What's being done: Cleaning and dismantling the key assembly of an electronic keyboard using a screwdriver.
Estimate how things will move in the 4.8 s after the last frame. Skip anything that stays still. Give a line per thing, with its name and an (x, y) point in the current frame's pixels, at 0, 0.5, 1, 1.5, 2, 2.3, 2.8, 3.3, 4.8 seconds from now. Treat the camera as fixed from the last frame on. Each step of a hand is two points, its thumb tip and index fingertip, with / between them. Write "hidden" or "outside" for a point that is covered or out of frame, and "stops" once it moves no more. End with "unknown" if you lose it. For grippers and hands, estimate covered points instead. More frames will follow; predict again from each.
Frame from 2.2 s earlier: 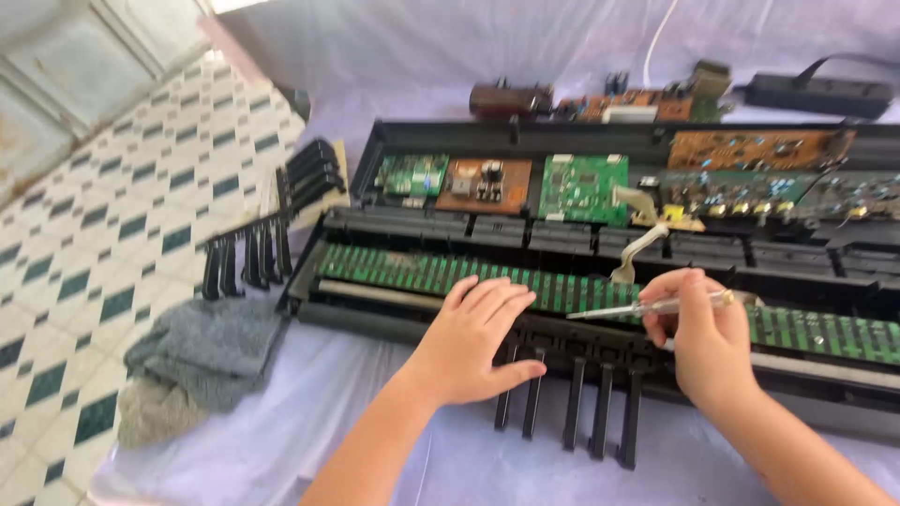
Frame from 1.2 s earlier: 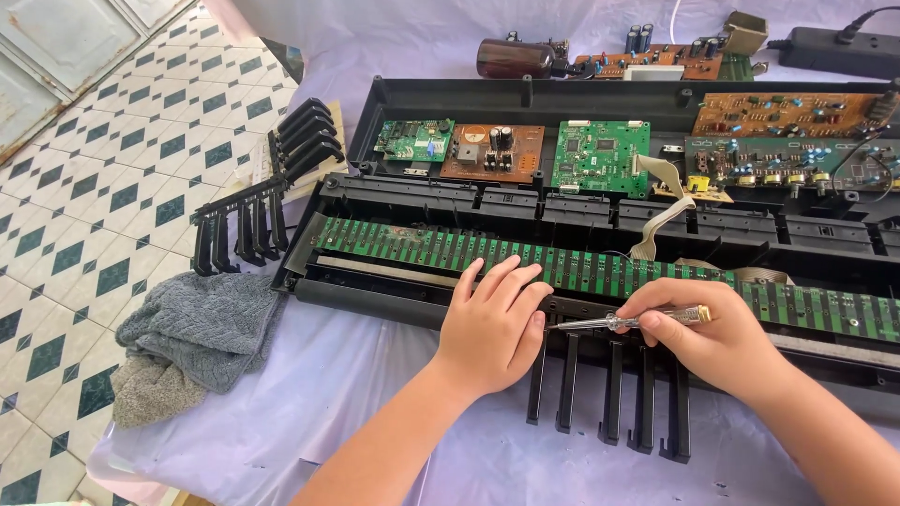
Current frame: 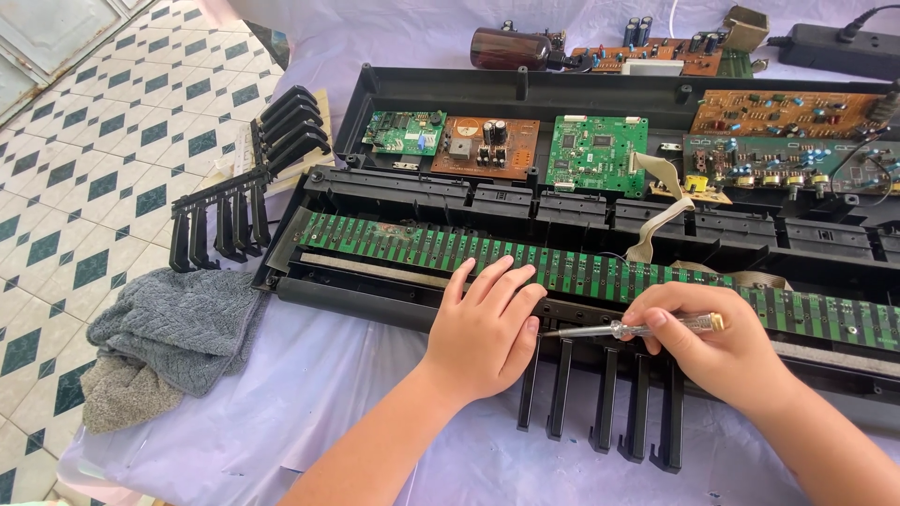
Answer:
clear-handled tester screwdriver: (631, 329) (633, 327) (632, 336) (634, 341) (633, 339) (636, 343) (657, 339) (647, 326) (708, 335)
right hand: (645, 311)/(628, 332) (654, 310)/(633, 330) (649, 321)/(630, 337) (650, 327)/(633, 343) (650, 327)/(635, 341) (649, 327)/(633, 342) (678, 317)/(664, 341) (675, 285)/(649, 324) (778, 288)/(721, 328)

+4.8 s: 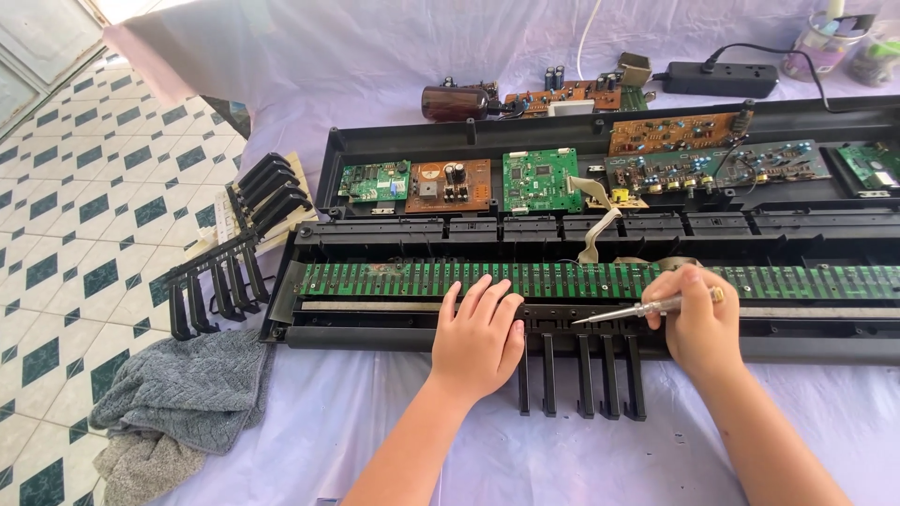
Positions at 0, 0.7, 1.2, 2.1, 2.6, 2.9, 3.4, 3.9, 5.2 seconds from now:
clear-handled tester screwdriver: (648, 308) (650, 319) (672, 314) (701, 314) stops
right hand: (687, 264)/(656, 301) (684, 275)/(658, 313) (713, 269)/(689, 313) (746, 266)/(721, 308) (739, 266)/(717, 308) (735, 264)/(713, 305) stops

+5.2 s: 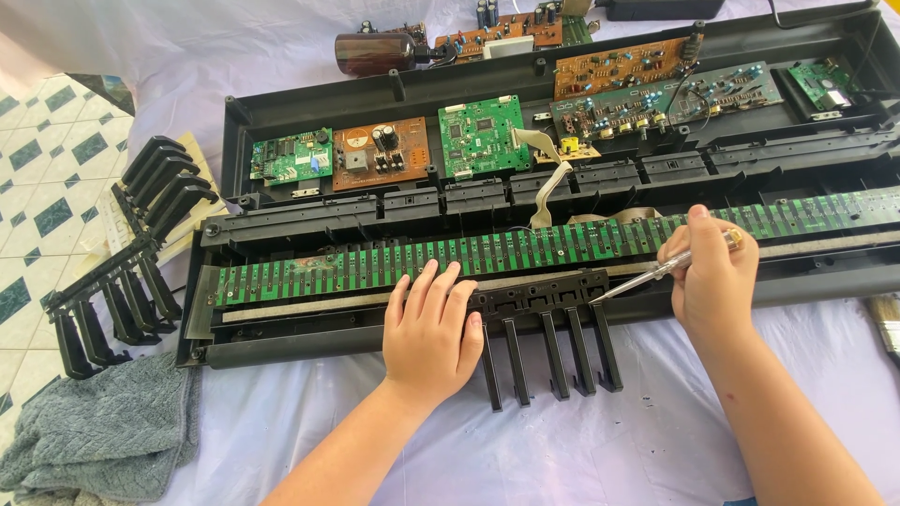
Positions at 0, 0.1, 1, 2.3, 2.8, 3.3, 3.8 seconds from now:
right hand: (694, 210)/(680, 265) (688, 216)/(680, 274) (690, 213)/(682, 269) (693, 208)/(690, 270) stops

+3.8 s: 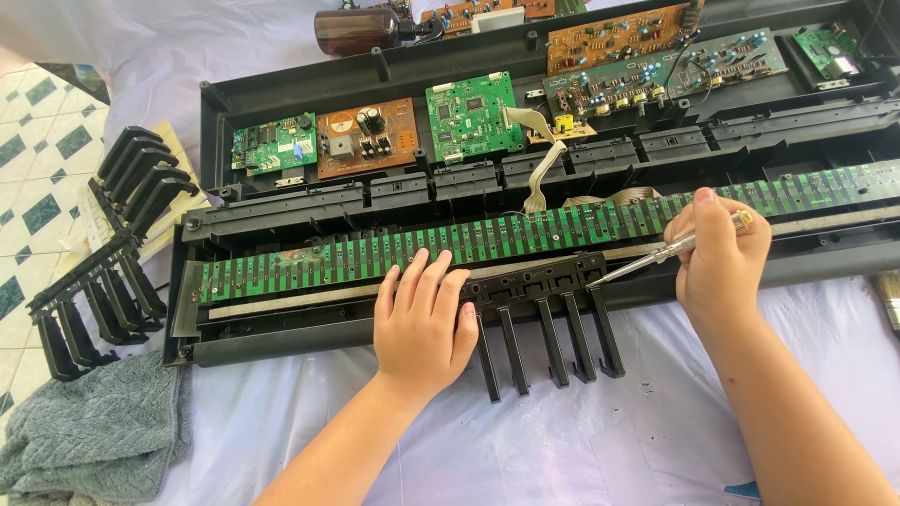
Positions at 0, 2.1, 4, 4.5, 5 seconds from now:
clear-handled tester screwdriver: (668, 252) (620, 332) (629, 333) (594, 345) (647, 334)
right hand: (698, 198)/(694, 255) (628, 336)/(653, 352) (631, 345)/(651, 340) (587, 372)/(622, 369) (666, 346)/(663, 341)

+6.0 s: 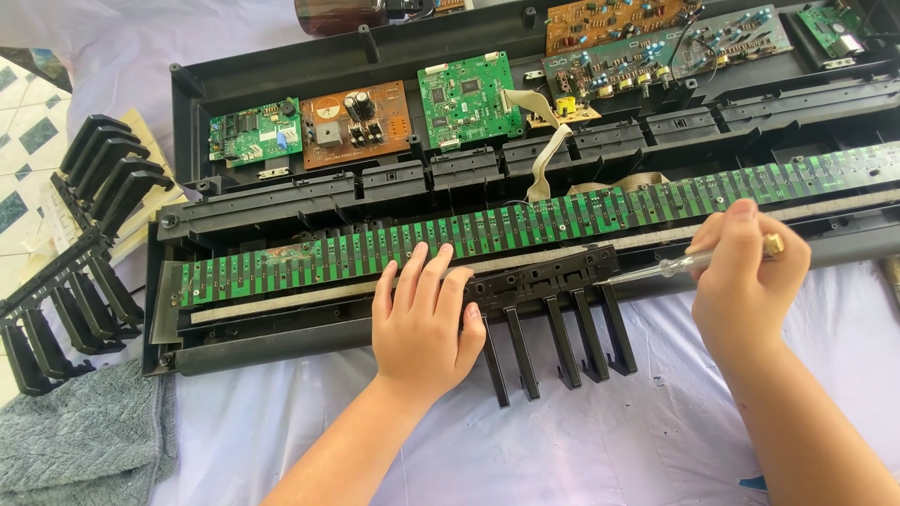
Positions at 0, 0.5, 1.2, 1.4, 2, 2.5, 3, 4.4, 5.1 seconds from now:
clear-handled tester screwdriver: (689, 263) (733, 265) (646, 251) (649, 257) (649, 260) (662, 267) (648, 282) (703, 323) (676, 357)
right hand: (743, 206)/(708, 266) (779, 188)/(747, 244) (598, 278)/(624, 269) (606, 281)/(623, 269) (602, 279)/(611, 263) (622, 278)/(611, 271) (607, 289)/(597, 293) (795, 344)/(678, 321) (776, 275)/(702, 336)

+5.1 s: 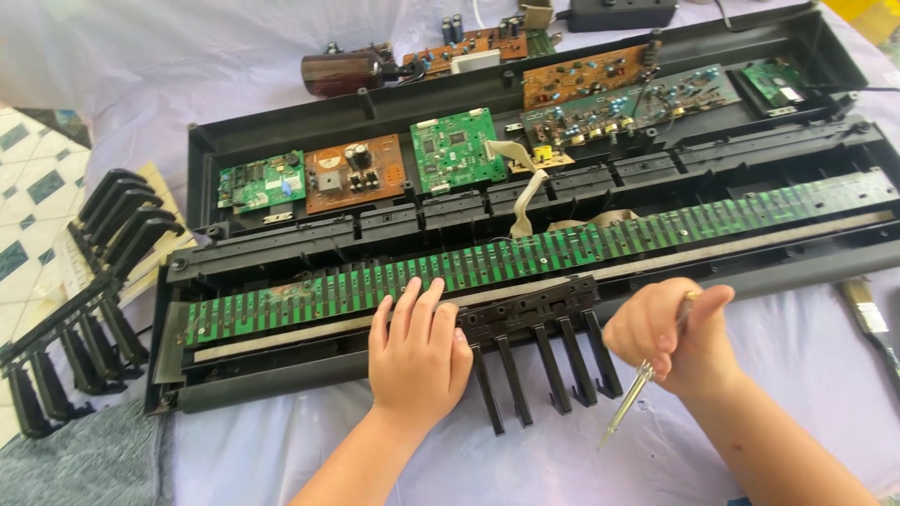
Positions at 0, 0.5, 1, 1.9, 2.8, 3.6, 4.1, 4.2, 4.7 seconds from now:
clear-handled tester screwdriver: (645, 372) (649, 378) (602, 364) (544, 338) (552, 344) (552, 336) (556, 336) (553, 338) (569, 326)
black plastic five-key section: (537, 346) (539, 343) (535, 346) (535, 350) (533, 362) (536, 362) stops
left hand: (453, 332)/(452, 311) (454, 330)/(453, 310) (452, 333)/(450, 311) (450, 331)/(450, 311) (450, 353)/(453, 336) (453, 357)/(455, 339) (454, 359)/(457, 340) stops
right hand: (720, 294)/(667, 353) (626, 321)/(614, 326) (644, 316)/(626, 342) (568, 349)/(550, 338) (591, 358)/(579, 358) (587, 338)/(581, 336) (591, 338)/(588, 335) (588, 337)/(588, 336) (603, 317)/(603, 318)

